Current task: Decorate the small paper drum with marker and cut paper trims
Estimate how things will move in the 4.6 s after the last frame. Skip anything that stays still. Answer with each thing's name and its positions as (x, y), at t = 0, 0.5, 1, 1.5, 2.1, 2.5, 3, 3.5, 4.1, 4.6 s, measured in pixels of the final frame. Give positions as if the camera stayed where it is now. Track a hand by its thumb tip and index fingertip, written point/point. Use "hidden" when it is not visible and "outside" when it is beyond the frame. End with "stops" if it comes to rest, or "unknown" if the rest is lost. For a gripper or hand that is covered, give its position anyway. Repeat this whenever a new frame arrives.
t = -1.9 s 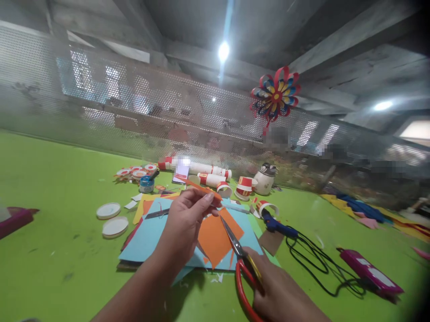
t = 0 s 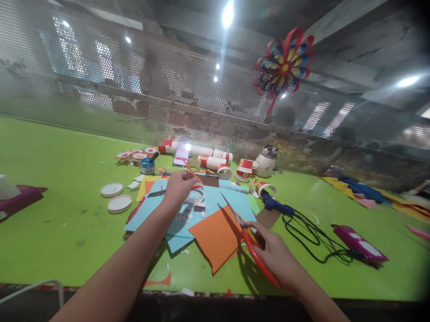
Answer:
narrow orange paper strip: (193, 175) (213, 180) (219, 184) (221, 185) (222, 185) (225, 186) (230, 203) stops
red and yellow scissors: (247, 234) (238, 237) (242, 240) stops
left hand: (201, 181)/(197, 181) (221, 185)/(215, 188) (229, 190)/(222, 194) (231, 193)/(227, 197) (233, 193)/(227, 199) (221, 183)/(218, 189) (226, 201)/(239, 204) (229, 200)/(230, 204) (240, 210)/(231, 209) (237, 208)/(228, 210)
right hand: (249, 245)/(241, 229) (240, 239)/(239, 232) (231, 194)/(227, 202) (231, 199)/(227, 206) (230, 201)/(225, 207) (228, 204)/(230, 212) (232, 205)/(237, 214) (236, 195)/(237, 205) (231, 201)/(233, 203) (239, 188)/(234, 201)

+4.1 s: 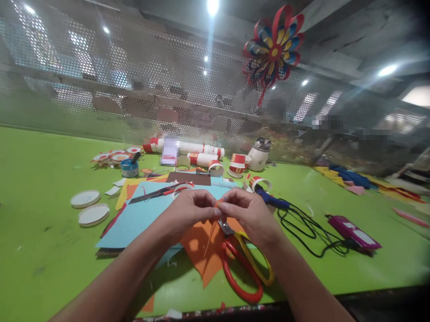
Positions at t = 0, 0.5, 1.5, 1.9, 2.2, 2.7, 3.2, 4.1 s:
narrow orange paper strip: (219, 206) (220, 206) (223, 209) (226, 207) (232, 202) (227, 207) (214, 225) (195, 202)
left hand: (230, 215)/(220, 213) (226, 212)/(217, 214) (230, 229)/(217, 224) (230, 234)/(219, 230) (224, 232)/(215, 231) (219, 204)/(214, 211) (229, 209)/(218, 215) (205, 199)/(200, 191)
right hand: (219, 205)/(222, 206) (228, 189)/(224, 203) (223, 194)/(227, 201) (230, 188)/(233, 194) (237, 182)/(240, 189) (232, 187)/(234, 193) (219, 198)/(223, 202) (219, 192)/(223, 204)

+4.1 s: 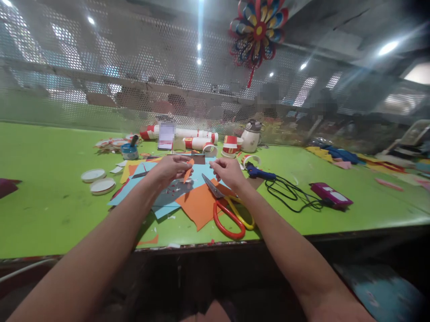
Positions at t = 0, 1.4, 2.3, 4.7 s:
narrow orange paper strip: (188, 172) (200, 201) (197, 194) (208, 189)
red and yellow scissors: (224, 203) (228, 193) (237, 197) (241, 202)
left hand: (196, 169)/(192, 163) (204, 196)/(195, 191) (195, 191)/(191, 190) unknown
right hand: (209, 163)/(213, 172) (236, 205)/(234, 201) (249, 209)/(245, 209) (244, 156)/(246, 154)

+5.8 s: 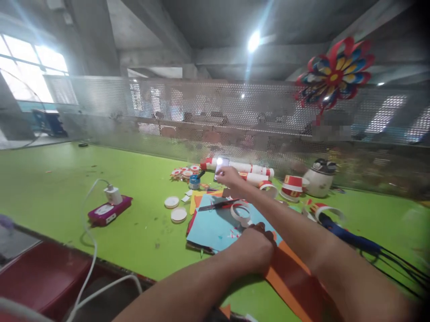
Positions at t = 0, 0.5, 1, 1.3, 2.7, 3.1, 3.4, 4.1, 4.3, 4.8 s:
blue-tipped black marker: (200, 174) (201, 173) (202, 171) (201, 170) (203, 168) (207, 170) (204, 172) (208, 172) stops
left hand: (265, 260)/(270, 255) (282, 252)/(291, 244) (268, 263)/(278, 254) (268, 264)/(266, 256) (269, 263)/(266, 255) (268, 263)/(267, 254) (268, 263)/(268, 255) (266, 261)/(267, 254) stops
right hand: (213, 176)/(214, 174) (197, 171)/(199, 169) (199, 167)/(200, 164) (199, 167)/(199, 163) (203, 167)/(203, 163) (204, 168)/(204, 163) (203, 169)/(203, 164) (207, 171)/(205, 165) (205, 171)/(204, 166) (210, 169)/(210, 164)

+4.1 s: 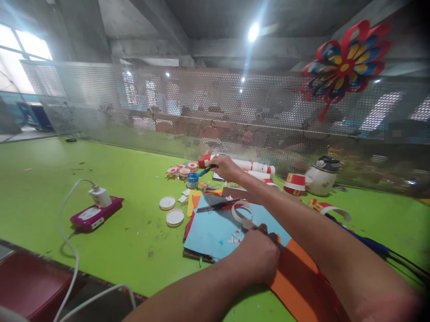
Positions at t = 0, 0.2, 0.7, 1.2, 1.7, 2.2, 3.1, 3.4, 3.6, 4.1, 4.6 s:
blue-tipped black marker: (206, 170) (204, 170) (207, 169) (209, 170) (239, 169) (313, 197) (311, 223) (303, 224) stops
left hand: (269, 266)/(271, 258) (269, 266)/(271, 260) (269, 266)/(269, 259) (271, 267)/(273, 258) (273, 263)/(272, 259) (281, 255)/(276, 262) (274, 260)/(288, 258) (274, 260)/(284, 258) (273, 260)/(281, 259) stops
right hand: (205, 169)/(204, 163) (203, 169)/(202, 163) (208, 166)/(209, 161) (211, 164)/(212, 160) (247, 162)/(245, 162) (334, 190)/(340, 194) (314, 216)/(314, 220) (304, 219)/(304, 219) (304, 220)/(304, 220) (301, 220)/(303, 222) (300, 221)/(302, 222)

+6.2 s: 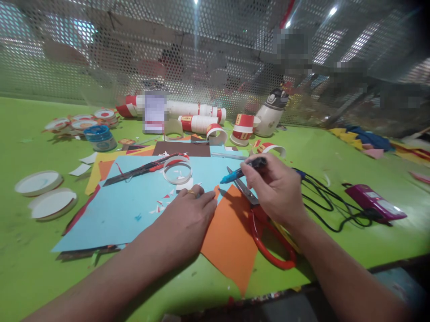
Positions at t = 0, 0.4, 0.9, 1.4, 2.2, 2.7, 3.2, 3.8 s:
blue-tipped black marker: (242, 172) (241, 173) (235, 175) (234, 176) (234, 176) (233, 176) (233, 175) (262, 167)
right hand: (242, 167)/(243, 169) (241, 166)/(244, 171) (235, 170)/(237, 171) (234, 171)/(236, 172) (233, 172)/(236, 173) (231, 173)/(234, 173) (231, 172)/(233, 172) (264, 157)/(266, 162)

